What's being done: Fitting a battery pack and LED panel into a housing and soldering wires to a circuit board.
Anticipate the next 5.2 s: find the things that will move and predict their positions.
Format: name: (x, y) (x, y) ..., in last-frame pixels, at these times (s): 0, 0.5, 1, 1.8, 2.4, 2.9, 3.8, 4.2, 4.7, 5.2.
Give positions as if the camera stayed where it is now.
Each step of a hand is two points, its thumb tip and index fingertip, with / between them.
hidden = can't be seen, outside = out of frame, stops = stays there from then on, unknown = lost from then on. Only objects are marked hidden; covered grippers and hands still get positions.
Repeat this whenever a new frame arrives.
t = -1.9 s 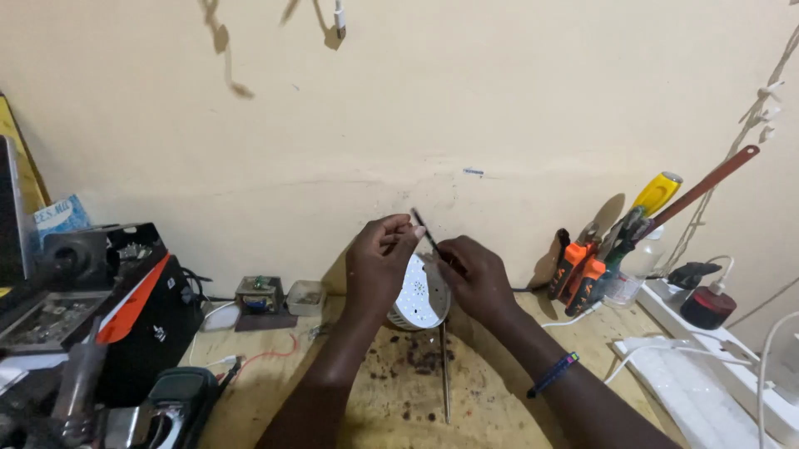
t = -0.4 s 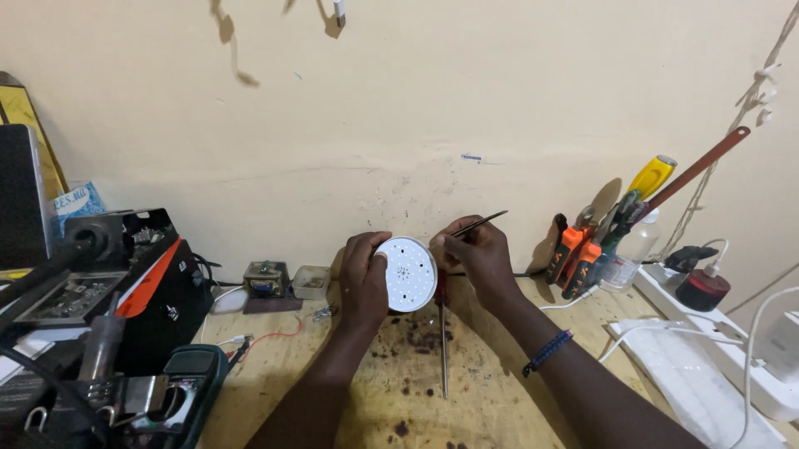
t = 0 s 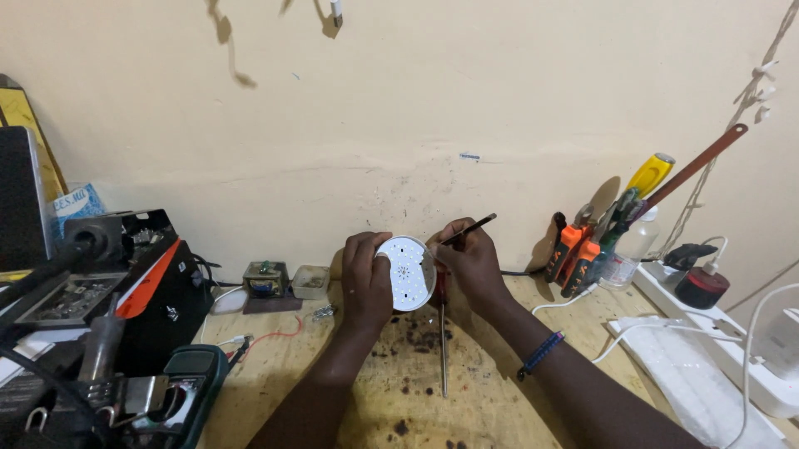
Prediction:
black tweezers: (466, 232) (463, 233) (452, 239) (455, 241) (458, 241) (461, 248) (465, 248) (467, 248) (464, 251) (462, 254)
right hand: (431, 247)/(439, 238) (432, 247)/(440, 233) (426, 261)/(426, 242) (432, 260)/(428, 250) (428, 258)/(427, 249) (436, 259)/(439, 252) (436, 263)/(438, 257) (437, 265)/(441, 258) stops

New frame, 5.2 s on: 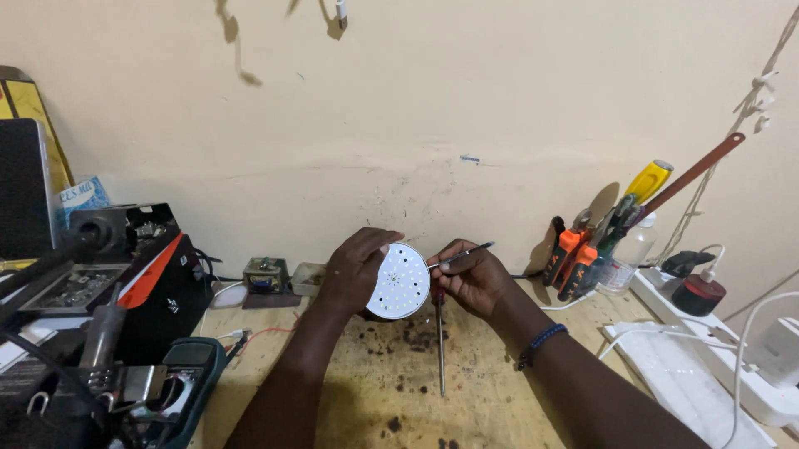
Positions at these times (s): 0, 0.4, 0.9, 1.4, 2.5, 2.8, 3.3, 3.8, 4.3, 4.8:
white round lamp housing: (396, 284) (407, 283) (418, 277) (421, 278) (418, 279) (410, 275) (410, 274) (410, 272) (415, 273) (402, 275)
round LED panel with wires: (396, 281) (415, 273) (428, 270) (431, 271) (429, 268) (420, 265) (417, 264) (417, 264) (423, 266) (403, 267)
black tweezers: (462, 254) (471, 248) (477, 233) (475, 225) (475, 233) (464, 237) (470, 233) (465, 238) (461, 246) (474, 239)
left hand: (383, 242)/(398, 235) (438, 303)/(422, 250) (452, 302)/(432, 250) (451, 297)/(434, 246) (452, 287)/(420, 244) (448, 278)/(405, 241) (445, 276)/(401, 240) (442, 277)/(403, 240) (447, 290)/(411, 242) (439, 269)/(383, 245)
right hand: (441, 268)/(440, 257) (445, 263)/(445, 252) (453, 255)/(450, 242) (453, 249)/(448, 240) (457, 239)/(455, 234) (451, 232)/(448, 231) (469, 208)/(466, 221) (463, 212)/(459, 224) (464, 220)/(457, 231) (472, 205)/(455, 223)

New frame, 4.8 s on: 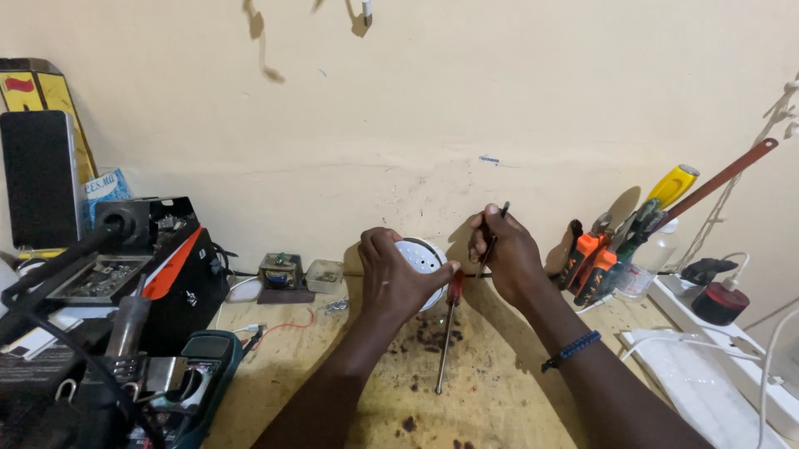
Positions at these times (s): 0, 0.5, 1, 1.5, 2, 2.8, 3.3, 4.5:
round LED panel with wires: (419, 266) (415, 272) (418, 274) (415, 274) (425, 290) (427, 290) (432, 291) (436, 286)
black tweezers: (492, 239) (449, 249) (453, 243) (456, 242) (459, 244) (456, 249) (457, 250) (485, 226)
left hand: (456, 269)/(399, 243) (439, 239)/(387, 248) (438, 242)/(394, 249) (433, 242)/(397, 248) (415, 244)/(404, 249) (415, 262)/(418, 256) (415, 255)/(421, 256) (414, 250)/(417, 258)
right hand: (490, 205)/(473, 223) (426, 274)/(428, 235) (438, 279)/(430, 236) (444, 275)/(437, 241) (461, 274)/(447, 244) (452, 256)/(446, 248) (444, 254)/(443, 254) (458, 238)/(464, 242)

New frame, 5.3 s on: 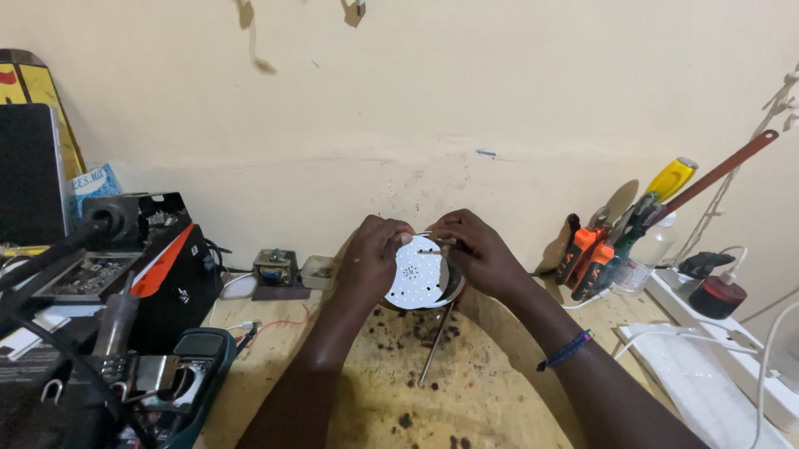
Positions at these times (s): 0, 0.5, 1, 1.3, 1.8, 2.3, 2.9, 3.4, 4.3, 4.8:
white round lamp housing: (429, 272) (438, 272) (422, 269) (418, 271) (415, 267) (423, 267) (413, 256) (412, 259) (408, 264) (405, 263)
round LED panel with wires: (413, 272) (409, 266) (396, 261) (405, 266) (433, 269) (479, 278) (509, 266) (505, 280) (493, 279) (518, 260)
blue battery pack: hidden (447, 278) (430, 271) (430, 271) (430, 269) (430, 268) (416, 254) (417, 257) (410, 262) (410, 263)
black tweezers: (449, 242) (490, 219) (494, 219) (490, 221) (484, 224) (501, 222) (538, 214) (528, 219) (490, 233) (524, 207)
left hand: (404, 230)/(411, 234) (391, 227)/(402, 230) (378, 224)/(389, 222) (392, 224)/(399, 223) (406, 230)/(402, 227) (399, 251)/(395, 254) (382, 241)/(376, 241) (385, 244)/(377, 242) (382, 246)/(374, 244) (377, 247)/(371, 249)
right hand: (442, 250)/(431, 238) (472, 236)/(469, 235) (467, 226)/(467, 230) (432, 244)/(431, 241) (458, 242)/(456, 238) (497, 240)/(483, 241) (527, 230)/(519, 231) (514, 236)/(509, 239) (481, 264)/(473, 244) (514, 230)/(503, 215)

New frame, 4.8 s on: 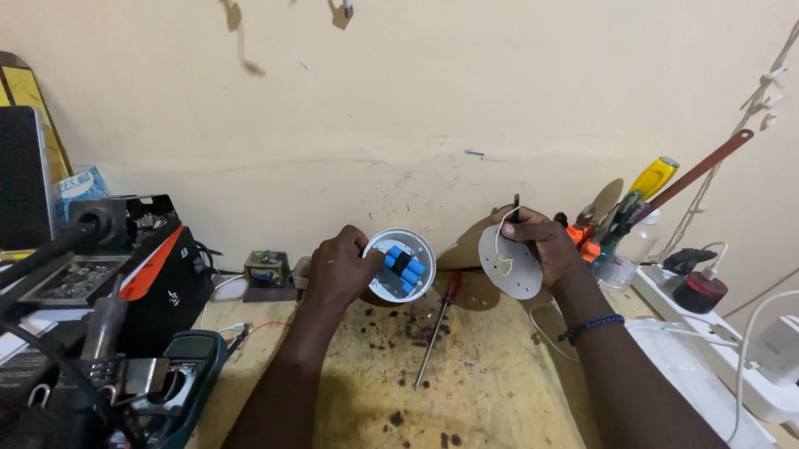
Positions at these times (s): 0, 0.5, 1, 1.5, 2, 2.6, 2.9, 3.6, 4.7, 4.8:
white round lamp housing: (398, 266) (373, 256) (354, 225) (390, 262) (392, 271) (406, 269) (392, 267) (390, 273) (405, 271) (407, 270)
round LED panel with wires: (509, 262) (504, 293) (511, 271) (513, 289) (522, 302) (528, 287) (528, 287) (532, 262) (366, 211) (359, 202)
blue battery pack: (403, 266) (377, 256) (360, 224) (392, 261) (394, 269) (406, 272) (397, 268) (395, 276) (409, 274) (411, 274)
black tweezers: (516, 210) (489, 239) (495, 220) (455, 235) (463, 268) hidden hidden hidden (470, 276) (470, 276)
left hand: (371, 250)/(365, 252) (350, 240)/(340, 239) (328, 225)/(329, 222) (371, 242)/(364, 233) (376, 248)/(369, 241) (384, 227)/(382, 221) (501, 263)/(498, 262) (517, 256)/(504, 262) (366, 222)/(367, 215) (364, 221)/(364, 212)
right hand: (505, 232)/(495, 217) (483, 266)/(475, 257) (494, 247)/(489, 243) (466, 249)/(457, 247) (494, 288)/(486, 288) (434, 254)/(429, 248) (440, 255)/(436, 249) (440, 251)/(441, 247) (400, 208)/(394, 202) (390, 192)/(386, 183)

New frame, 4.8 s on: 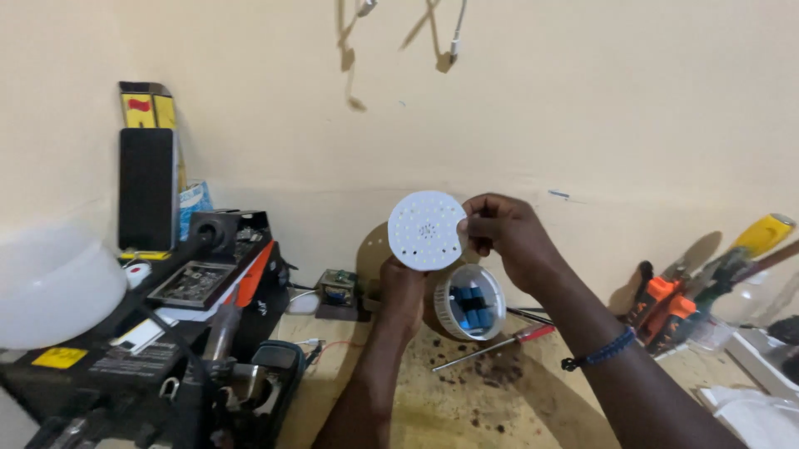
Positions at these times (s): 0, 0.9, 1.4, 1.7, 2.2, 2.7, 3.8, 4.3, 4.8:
white round lamp housing: (469, 303) (472, 288) (475, 276) (472, 303) (467, 298) (460, 301) (468, 302) stops
round LED panel with wires: (427, 231) (103, 242) (87, 242) (81, 244) (81, 244) (81, 244) hidden hidden hidden
blue battery pack: (473, 307) (465, 291) (469, 300) (471, 305) (468, 303) (461, 303) (469, 306) (472, 305) (480, 297)
left hand: (431, 250)/(430, 241) (451, 272)/(441, 269) (452, 265)/(441, 256) (466, 273)/(456, 261) (454, 262)/(456, 254) (455, 267)/(461, 258) (456, 264)/(459, 256) (454, 264)/(459, 259) (468, 276)/(466, 259)
right hand: (465, 226)/(461, 217) (96, 210)/(53, 222) (126, 203)/(58, 199) (339, 168)/(309, 156) (493, 277)/(487, 266) (440, 313)/(456, 294) (476, 333)/(467, 281) (477, 329)/(474, 288) (488, 325)/(477, 277)

